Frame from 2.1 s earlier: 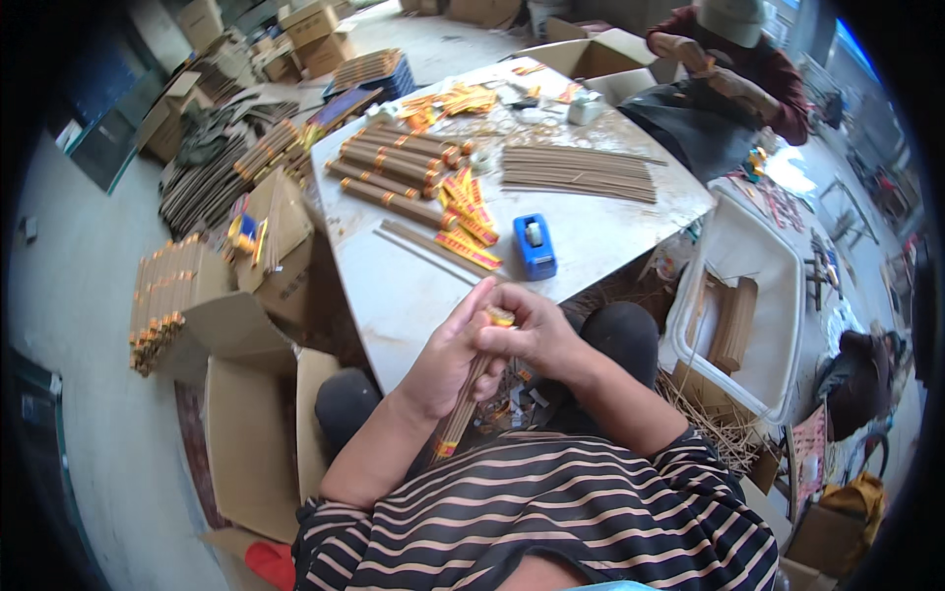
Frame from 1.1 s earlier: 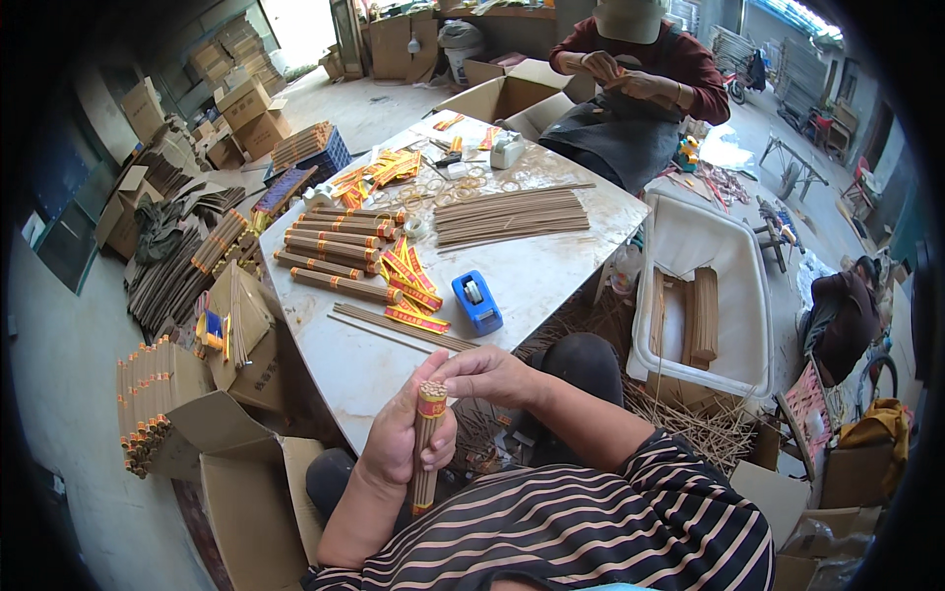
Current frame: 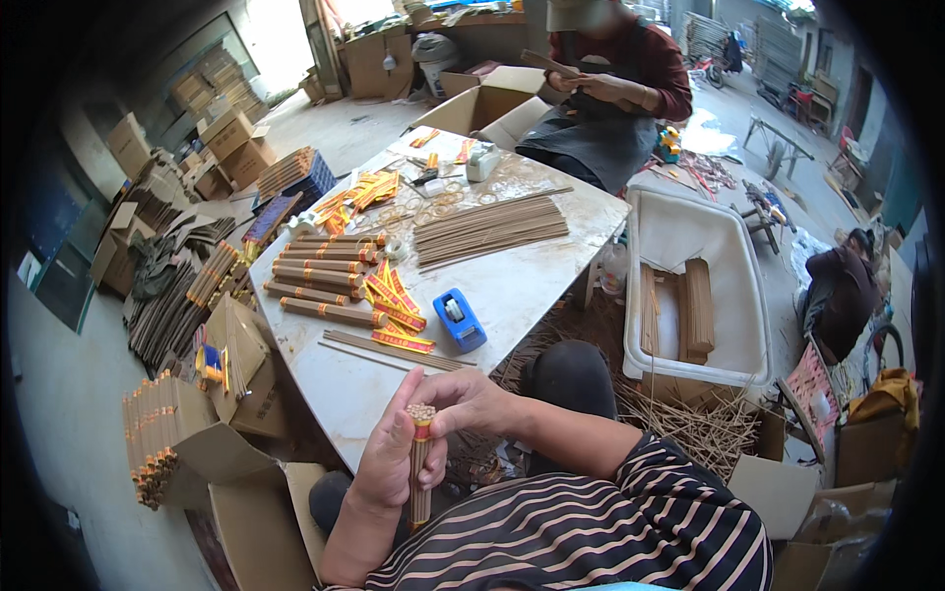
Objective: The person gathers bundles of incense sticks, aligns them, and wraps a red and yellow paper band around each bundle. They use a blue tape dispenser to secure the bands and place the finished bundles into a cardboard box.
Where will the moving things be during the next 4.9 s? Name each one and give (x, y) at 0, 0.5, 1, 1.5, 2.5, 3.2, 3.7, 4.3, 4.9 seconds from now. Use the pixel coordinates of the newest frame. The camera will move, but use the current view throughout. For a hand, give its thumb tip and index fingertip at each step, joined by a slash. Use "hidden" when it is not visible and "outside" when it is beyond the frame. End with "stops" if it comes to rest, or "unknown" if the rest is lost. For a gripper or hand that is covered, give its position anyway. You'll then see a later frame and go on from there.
bundle of brown incense sticks: (419, 476) (366, 500) (315, 405) (425, 429) (328, 409) (331, 422) (333, 403) (343, 434) (342, 437)
left hand: (395, 407)/(419, 372) (280, 451)/(309, 359) (262, 361)/(254, 371) (275, 424)/(294, 412) (293, 370)/(283, 364) (260, 364)/(264, 383) (295, 338)/(287, 358) (317, 376)/(309, 386) (351, 428)/(324, 426)
right hand: (431, 429)/(409, 415) (423, 397)/(407, 404) (427, 398)/(420, 412) (382, 455)/(365, 390) (344, 430)/(345, 418) (348, 440)/(366, 428) (320, 410)/(316, 391) (326, 444)/(318, 422) (360, 487)/(318, 424)

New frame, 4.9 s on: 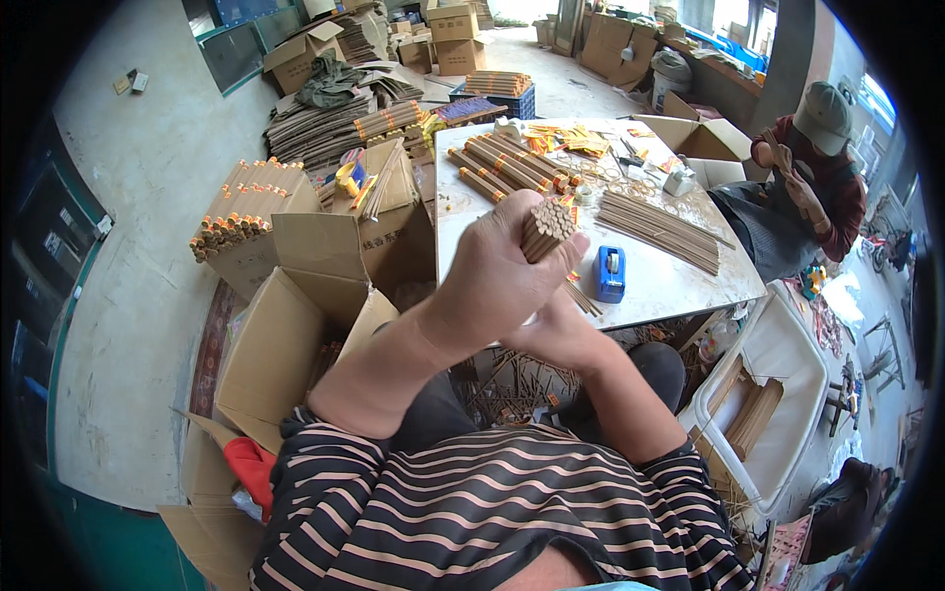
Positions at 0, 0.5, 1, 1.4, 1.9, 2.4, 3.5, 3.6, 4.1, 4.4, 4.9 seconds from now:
bundle of brown incense sticks: (540, 259) (441, 417) (466, 408) (458, 381) (455, 376) (455, 379) hidden hidden (457, 387) (457, 390) (461, 407)
red and yellow paper band: hidden hidden hidden hidden (573, 246) (578, 253) (582, 241) (582, 238) (591, 233) (604, 240) (522, 343)
left hand: (581, 246)/(549, 234) (546, 372)/(547, 363) (521, 338)/(531, 361) (493, 321)/(505, 347) stops
right hand: (500, 316)/(505, 246) (531, 326)/(536, 332) (520, 310)/(523, 333) (549, 257)/(564, 256) (562, 245)/(570, 246) (568, 234)/(572, 232) (577, 220)/(578, 229) (578, 221)/(578, 229) (584, 218)/(588, 206) (590, 215)/(589, 215) (519, 340)/(525, 331)

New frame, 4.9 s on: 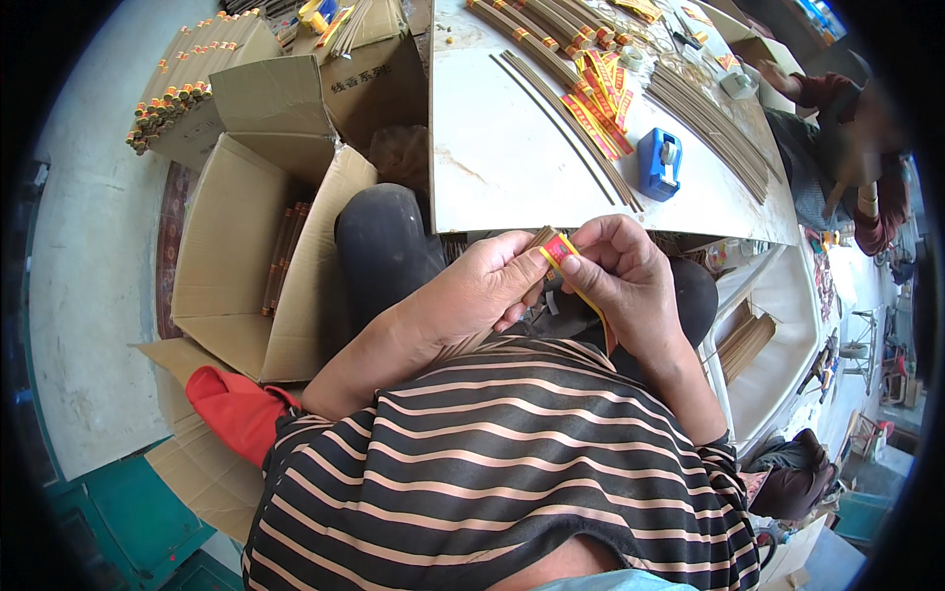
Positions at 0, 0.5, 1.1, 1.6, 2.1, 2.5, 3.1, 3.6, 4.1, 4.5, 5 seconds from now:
bundle of brown incense sticks: (470, 341) (472, 347) (485, 339) (526, 307) (546, 280) (570, 276) (572, 290) (580, 316) (575, 329) (573, 341) (553, 353)
red and yellow paper band: (567, 262) (561, 259) (566, 245) (569, 259) (569, 248) (583, 256) (597, 276) (606, 297) (602, 304) (604, 319) (609, 337)
left hand: (547, 248)/(561, 265) (545, 254)/(564, 273) (550, 239)/(560, 281) (553, 247)/(565, 289) (565, 257)/(559, 255) (581, 273)/(565, 241) (594, 290)/(548, 212) (603, 302)/(599, 306) (608, 312)/(607, 340) (607, 322)/(608, 339) (597, 296)/(605, 338)
right hand: (565, 259)/(572, 242) (558, 262)/(567, 239) (561, 254)/(569, 234) (568, 273)/(575, 230) (572, 266)/(577, 275) (590, 280)/(572, 264) (604, 304)/(586, 271) (606, 325)/(596, 294) (611, 318)/(601, 302) (613, 320)/(603, 309) (621, 334)/(610, 325)

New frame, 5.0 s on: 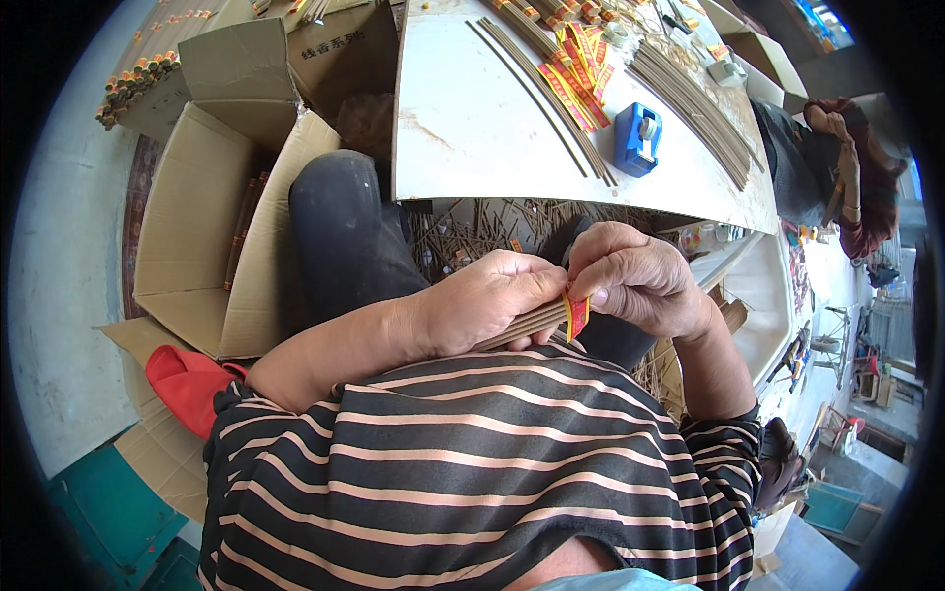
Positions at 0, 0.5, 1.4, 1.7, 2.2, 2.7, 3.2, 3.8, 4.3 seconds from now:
bundle of brown incense sticks: (514, 328) (514, 326) (481, 302) (478, 300) (477, 304) (477, 304) (474, 300) (466, 302) (461, 304)
red and yellow paper band: (576, 313) (585, 311) (550, 236) (548, 234) (552, 243) (552, 241) (550, 231) (553, 238) (556, 238)
left hand: (564, 268)/(571, 314) (574, 274)/(575, 302) (534, 219)/(544, 235) (529, 215)/(546, 239) (534, 221)/(550, 247) (538, 223)/(551, 252) (535, 213)/(550, 246) (537, 209)/(551, 266) (551, 236)/(554, 270)
right hand: (589, 310)/(577, 300) (614, 289)/(596, 293) (548, 257)/(565, 254) (547, 251)/(560, 258) (561, 256)/(566, 275) (553, 261)/(565, 267) (545, 252)/(567, 249) (553, 259)/(555, 213) (551, 262)/(556, 233)

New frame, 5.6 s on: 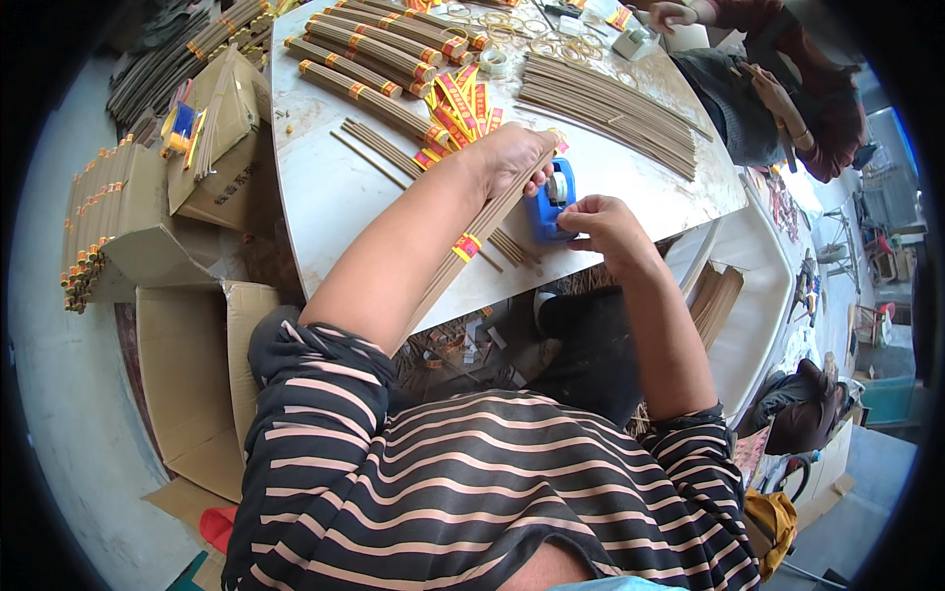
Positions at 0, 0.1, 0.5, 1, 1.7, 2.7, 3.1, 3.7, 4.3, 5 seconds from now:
bundle of brown incense sticks: (467, 248) (466, 259) (479, 261) (483, 263) (482, 263) (410, 444) (398, 475) (400, 465) (403, 466) (417, 463)
red and yellow paper band: (557, 143) (550, 150) (561, 150) (563, 150) (564, 151) (500, 303) (488, 356) (489, 346) (494, 342) (506, 357)
left hand: (562, 136)/(558, 156) (560, 142)/(556, 164) (570, 145)/(569, 165) (572, 147)/(569, 167) (575, 151)/(567, 173) (526, 330)/(518, 327) (506, 393)/(512, 369) (505, 387)/(515, 361) (514, 371)/(512, 370) (484, 365)/(513, 291)
right hand: (559, 216)/(565, 219) (568, 218)/(571, 220) (584, 207)/(581, 213) (585, 241)/(585, 245) (579, 240)/(579, 248) (539, 375)/(552, 363) (518, 392)/(521, 387) (502, 378)/(513, 362) (502, 374)/(532, 342) (504, 385)/(532, 351)

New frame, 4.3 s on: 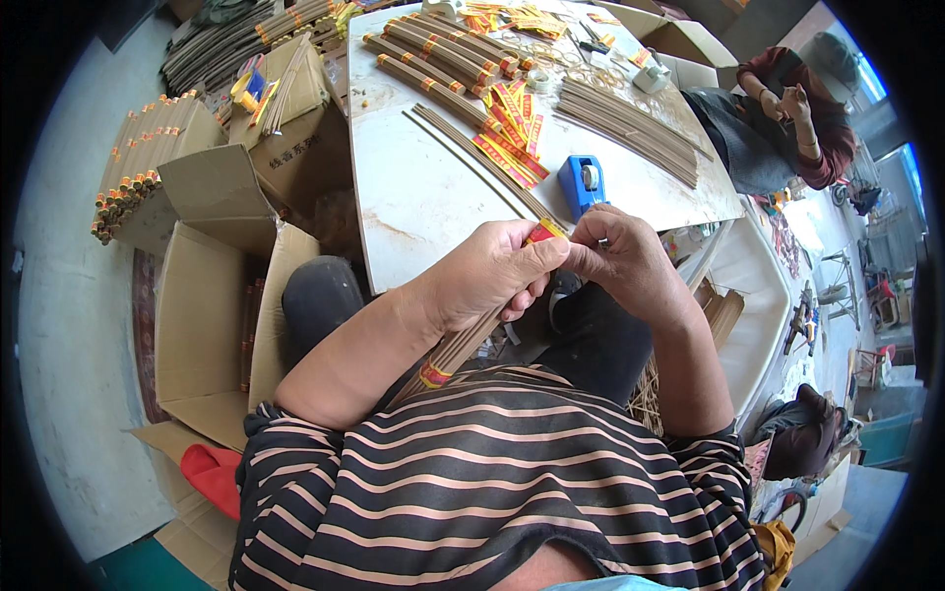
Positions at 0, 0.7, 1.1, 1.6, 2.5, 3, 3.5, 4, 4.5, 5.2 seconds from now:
bundle of brown incense sticks: (449, 355) (466, 345) (476, 344) (504, 312) (511, 307) (443, 164) (437, 216) (398, 204) (298, 225) (227, 266)
red and yellow paper band: (546, 235) (555, 247) (556, 251) (541, 248) (531, 172) (362, 66) (320, 57) (286, 59) (188, 144) (137, 205)
left hand: (564, 248)/(558, 262) (547, 226)/(558, 211) (555, 226)/(569, 216) (538, 217)/(571, 201) (516, 146)/(561, 155) (400, 56)/(384, 65) (351, 33)/(359, 60) (393, 163)/(431, 169) (292, 181)/(300, 201) (193, 223)/(211, 238)
right hand: (552, 256)/(571, 252) (553, 266)/(573, 253) (555, 275)/(574, 252) (550, 262)/(538, 236) (559, 222)/(539, 225) (528, 235)/(517, 229) (457, 301)/(469, 297) (433, 292)/(435, 304) (353, 311)/(379, 311) (280, 334)/(304, 320)

